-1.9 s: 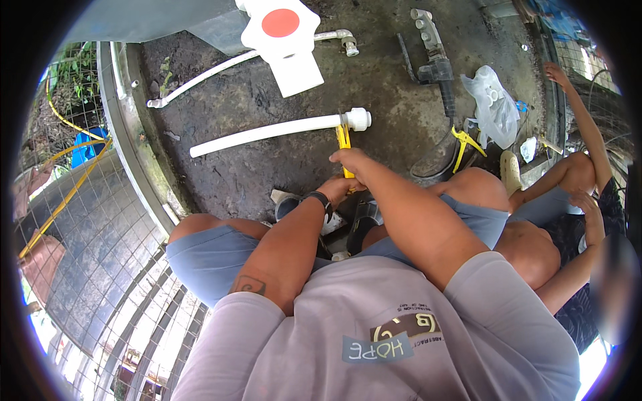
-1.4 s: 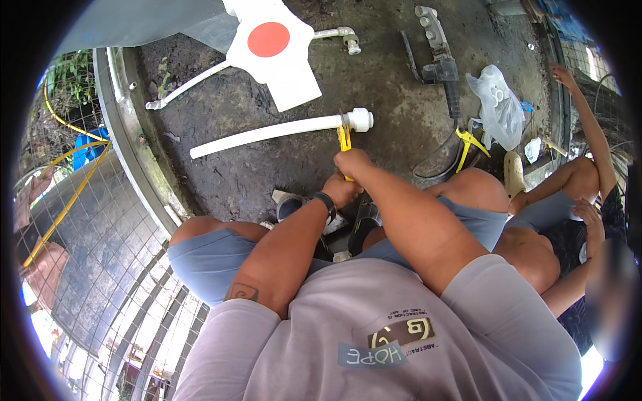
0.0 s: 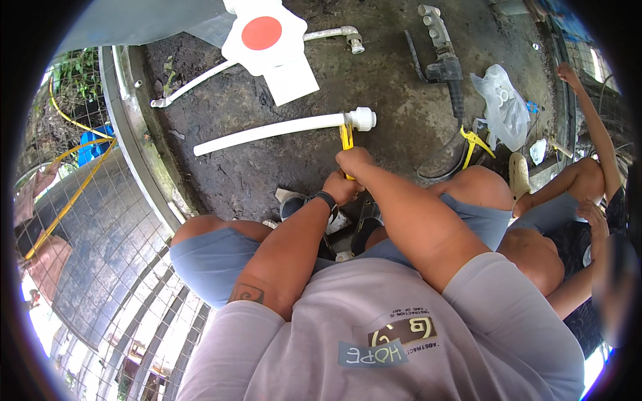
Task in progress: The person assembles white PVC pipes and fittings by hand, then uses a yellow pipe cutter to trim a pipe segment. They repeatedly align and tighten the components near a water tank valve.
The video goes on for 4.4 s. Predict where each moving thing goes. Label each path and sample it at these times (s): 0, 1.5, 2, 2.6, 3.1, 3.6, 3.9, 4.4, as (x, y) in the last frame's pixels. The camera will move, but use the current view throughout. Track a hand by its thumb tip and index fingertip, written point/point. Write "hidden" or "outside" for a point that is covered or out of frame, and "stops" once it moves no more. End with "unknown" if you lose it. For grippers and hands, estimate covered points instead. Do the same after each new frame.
white PVC pipe segment: (268, 130) (312, 101) (312, 98) (310, 100) (308, 98) (298, 112) stops
white union pipe fitting: (364, 119) (347, 80) (351, 83) (344, 83) (337, 87) (337, 90) (342, 96) (331, 96)
yellow pipe cutter: (347, 144) (356, 122) (358, 121) (358, 120) (354, 122) (352, 124) stops
left hand: (363, 185)/(359, 183) (310, 141)/(301, 88) (312, 133)/(299, 83) (307, 125)/(294, 80) (307, 124)/(294, 88) (293, 150)/(278, 143) (297, 148)/(278, 142) (291, 149)/(275, 142)
right hand: (341, 157)/(345, 157) (343, 156)/(343, 134) (344, 160)/(347, 113) (344, 157)/(348, 124) (343, 154)/(347, 126) (345, 155)/(348, 140) (343, 162)/(343, 144) (348, 162)/(344, 132)

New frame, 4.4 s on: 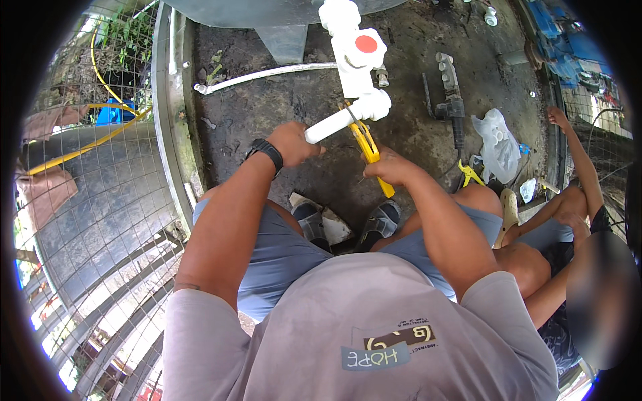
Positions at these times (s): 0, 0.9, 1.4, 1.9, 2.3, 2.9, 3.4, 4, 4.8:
white PVC pipe segment: (325, 128) (335, 126) (273, 141) (288, 139) (288, 139) (288, 139) (288, 139) (317, 129) (440, 66)
white union pipe fitting: (375, 104) (391, 104) (385, 111) (402, 112) stops
yellow pipe cutter: (369, 149) (382, 150) (368, 145) (366, 149) (365, 148) (366, 147) (368, 148) (422, 158) (422, 158)
left hand: (321, 151)/(306, 145) (327, 150)/(313, 144) (338, 150)/(322, 128) (378, 182)/(375, 186) (373, 183)/(372, 185) (368, 188)/(367, 186) (369, 203)/(363, 197) (333, 141)/(320, 115) (332, 145)/(320, 123)
right hand: (365, 172)/(363, 148) (377, 172)/(378, 148) (356, 162)/(362, 161) (351, 162)/(354, 162) (346, 159)/(354, 165) (354, 166)/(359, 167) (355, 170)/(359, 170) (352, 148)/(353, 124) (483, 113)/(483, 104)

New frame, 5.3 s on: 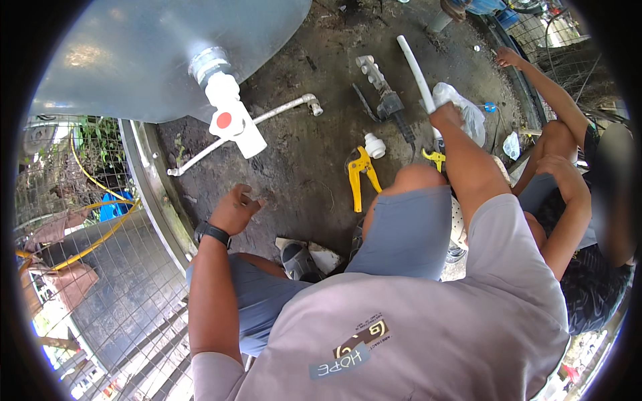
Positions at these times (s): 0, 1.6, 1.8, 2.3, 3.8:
white PVC pipe segment: (420, 80) (407, 83) stops
white union pipe fitting: (374, 146) (292, 195) (291, 194) (299, 171) (302, 186)
pipe fusion welding iron: (389, 101) (395, 102) (386, 102) (406, 78) (373, 112)
left hand: (274, 193)/(261, 179) (295, 196)/(294, 178) (294, 197)/(290, 178) (298, 173)/(296, 160) (306, 197)/(302, 182)
right hand: (448, 114)/(460, 113) (401, 125)/(412, 118) (393, 126)/(403, 120) (409, 115)/(419, 103) (407, 105)/(400, 91)

